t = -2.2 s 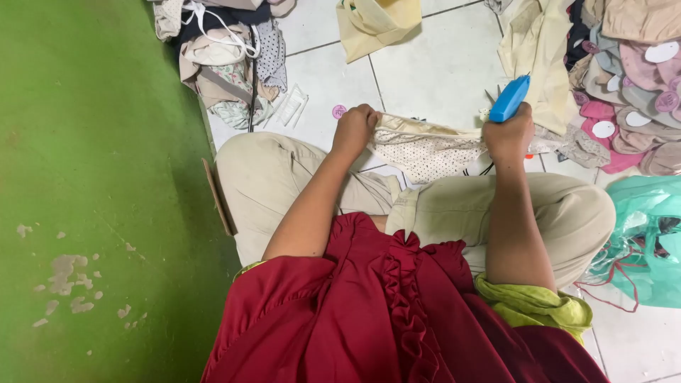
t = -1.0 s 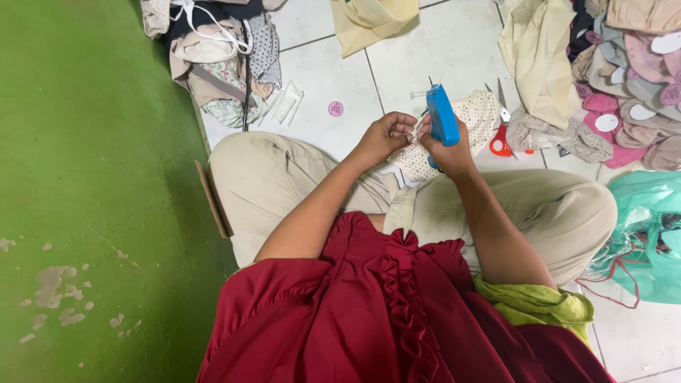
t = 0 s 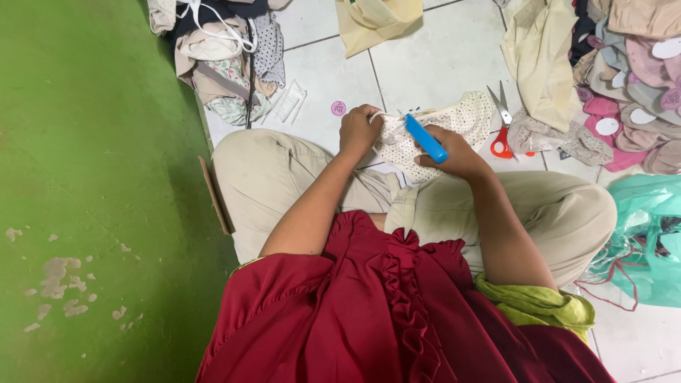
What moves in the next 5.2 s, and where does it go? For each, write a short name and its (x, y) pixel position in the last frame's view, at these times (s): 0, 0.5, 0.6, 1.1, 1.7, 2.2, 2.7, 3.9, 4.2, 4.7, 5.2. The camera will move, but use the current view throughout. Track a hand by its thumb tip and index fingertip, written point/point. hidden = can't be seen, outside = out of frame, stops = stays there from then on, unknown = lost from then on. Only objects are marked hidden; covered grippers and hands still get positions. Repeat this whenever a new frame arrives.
blue tagging gun: (427, 139) (414, 146) (415, 145) (431, 133) (430, 135) (429, 135) (419, 143) (419, 140) (424, 134) stops
cream polka-dot underwear: (434, 136) (438, 132) (438, 132) (438, 128) (408, 132) (406, 131) (419, 128) (419, 127) (425, 128) (430, 131) (424, 131)
round pink and white tag: (338, 109) (338, 109) (338, 109) (338, 109) hidden hidden (385, 102) (402, 105) stops
left hand: (378, 119)/(379, 119) (387, 118)/(385, 116) (389, 119)/(388, 116) (402, 122)/(407, 110) (359, 112)/(369, 82) (341, 108)/(337, 110) (385, 113)/(381, 106) (390, 110)/(391, 105) (396, 126)/(404, 103) (399, 111)/(401, 99) (403, 113)/(408, 105)
right hand: (415, 161)/(418, 142) (410, 167)/(415, 144) (410, 165)/(416, 142) (415, 155)/(417, 139) (414, 137)/(425, 121) (417, 139)/(426, 121) (413, 149)/(417, 133) (410, 149)/(416, 126) (406, 148)/(414, 130) (407, 147)/(412, 136) (407, 142)/(419, 146)

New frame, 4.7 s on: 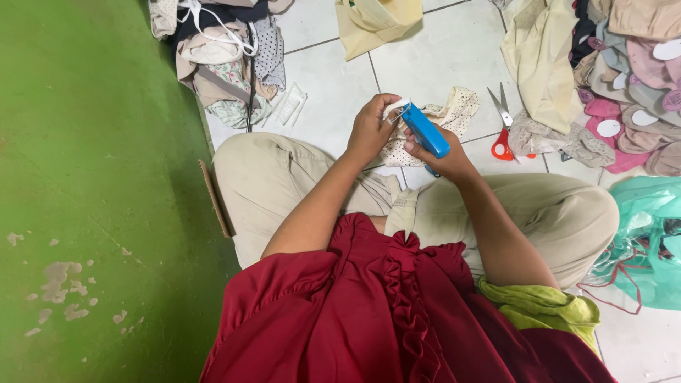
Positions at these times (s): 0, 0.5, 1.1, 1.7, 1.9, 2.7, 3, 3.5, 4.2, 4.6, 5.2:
blue tagging gun: (426, 131) (426, 134) (427, 131) (451, 125) (455, 126) (458, 119) (451, 123) (445, 127) (447, 129) (465, 114) (467, 118)
cream polka-dot underwear: (428, 131) (422, 131) (420, 131) (400, 131) (401, 133) (398, 145) (393, 159) (396, 169) (400, 160) (414, 145) (411, 141)
round pink and white tag: (398, 104) (397, 109) (394, 107) (370, 100) (378, 103) (375, 100) (360, 112) (362, 117) stops
left hand: (397, 111)/(398, 99) (400, 114)/(406, 105) (392, 113)/(399, 101) (376, 105)/(377, 98) (384, 112)/(386, 99) (379, 104)/(379, 96) (359, 117)/(357, 107) (414, 129)/(418, 121) (414, 117)/(410, 90) (409, 122)/(409, 121) (393, 121)/(402, 119)
right hand: (405, 147)/(410, 136) (405, 143)/(417, 146) (406, 139)/(408, 147) (435, 127)/(427, 135) (438, 130)/(427, 135) (423, 138)/(431, 121) (422, 143)/(426, 128) (421, 147)/(423, 132) (420, 149)/(425, 139) (431, 132)/(439, 121) (434, 135)/(441, 125)

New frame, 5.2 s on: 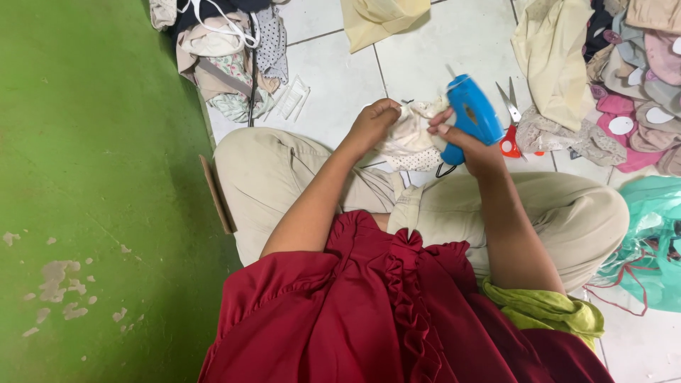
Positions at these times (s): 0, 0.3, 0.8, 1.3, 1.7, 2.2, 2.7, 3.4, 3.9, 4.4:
blue tagging gun: (472, 113) (453, 121) (485, 105) (443, 146) (438, 142) (438, 136) (441, 132) (432, 138) (440, 132) (440, 128)
cream polka-dot underwear: (414, 136) (410, 147) (428, 136) (408, 148) (410, 150) (414, 149) (409, 139) (410, 145) stops
round pink and white tag: (365, 111) (365, 111) (365, 111) (365, 111) (365, 111) (365, 111) (365, 111) (386, 96) (402, 101) (407, 102)
left hand: (396, 115)/(406, 114) (413, 127)/(419, 131) (403, 126)/(405, 119) (390, 115)/(395, 115) (399, 118)/(394, 114) (403, 125)/(412, 116) (348, 100)/(348, 97) (380, 101)/(377, 97) (399, 107)/(401, 98) (408, 121)/(409, 96)
right hand: (438, 131)/(445, 120) (423, 146)/(432, 129) (451, 124)/(465, 109) (430, 165)/(430, 147) (433, 157)/(432, 140) (427, 150)/(425, 137) (428, 147)/(431, 141) (424, 155)/(423, 142) (428, 147)/(428, 139) (417, 148)/(424, 124)

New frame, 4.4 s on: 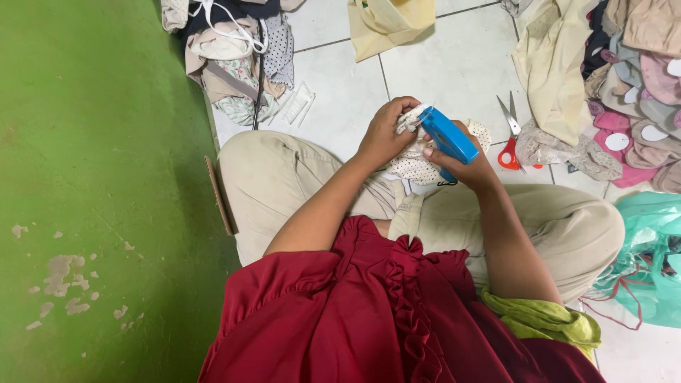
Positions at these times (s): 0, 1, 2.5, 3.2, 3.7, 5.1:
blue tagging gun: (448, 136) (442, 138) (468, 127) (467, 131) (471, 128) (491, 120)
cream polka-dot underwear: (419, 152) (419, 155) (420, 149) (411, 143) (414, 144) (431, 141)
round pink and white tag: (417, 110) (414, 111) (417, 117) (403, 102) (408, 105) (404, 110)
left hand: (415, 129)/(418, 105) (410, 123)/(418, 103) (413, 126)/(421, 115) (400, 111)/(407, 101) (408, 114)/(413, 103) (405, 116)/(410, 109)
right hand: (424, 155)/(431, 132) (420, 149)/(430, 148) (439, 136)/(450, 123) (431, 148)/(438, 139) (433, 139)/(443, 131) (464, 128)/(469, 117)

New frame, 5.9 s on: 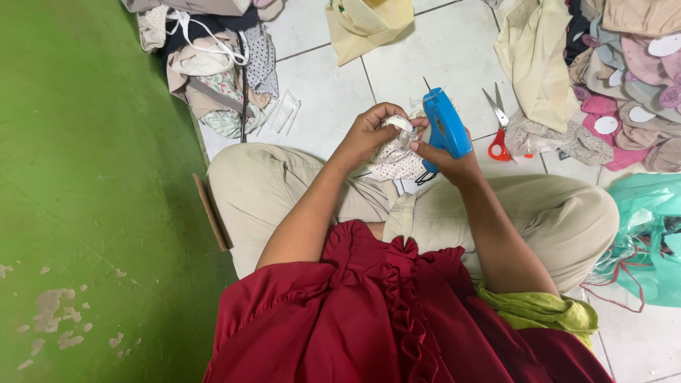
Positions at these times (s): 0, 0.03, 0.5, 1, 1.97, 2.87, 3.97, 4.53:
blue tagging gun: (446, 124) (445, 124) (450, 125) (455, 126) hidden (403, 141) (458, 111) (481, 104)
white underwear with grey waistband: (204, 59) (204, 59) (204, 59) (204, 59) (204, 59) (202, 73) (341, 63) (425, 150)
left hand: (399, 131)/(406, 117) (401, 131)/(407, 118) (399, 126)/(402, 104) (406, 135)/(404, 141) (373, 123)/(372, 126) (208, 75)/(194, 87) (292, 21)/(304, 8) (410, 192)/(402, 187)
right hand: (410, 146)/(422, 126) (410, 146)/(421, 127) (418, 138)/(427, 127) (422, 138)/(431, 128) unknown

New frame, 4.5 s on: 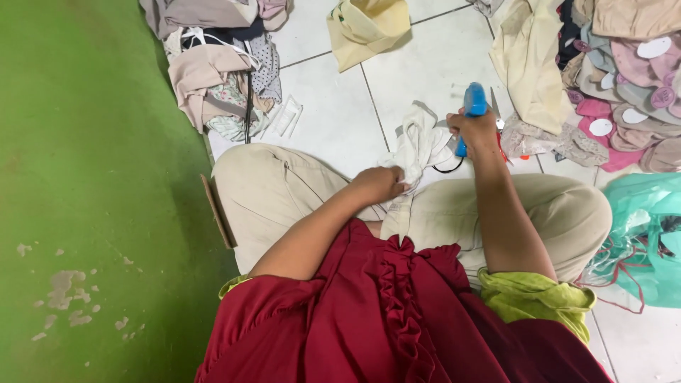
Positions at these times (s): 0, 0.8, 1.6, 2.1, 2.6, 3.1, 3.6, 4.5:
blue tagging gun: (475, 104) (468, 144) (475, 123) (437, 129) (523, 111) (438, 126) (592, 80) (389, 176)
white underwear with grey waistband: (419, 147) (402, 172) (414, 128) (403, 126) (403, 117) (399, 152) (433, 103) (405, 150)
left hand: (406, 189)/(399, 184) (401, 161)/(401, 153) (358, 155)/(357, 151) (354, 138)/(350, 138) (317, 99)/(316, 90) (408, 146)/(406, 125) (337, 115)/(335, 97) (364, 132)/(362, 124)
right hand: (453, 121)/(460, 112) (434, 175)/(438, 137) (467, 145)/(482, 127) (447, 141)/(455, 129) (502, 125)/(516, 118) (422, 141)/(424, 124) (545, 96)/(566, 75) (382, 181)/(383, 167)

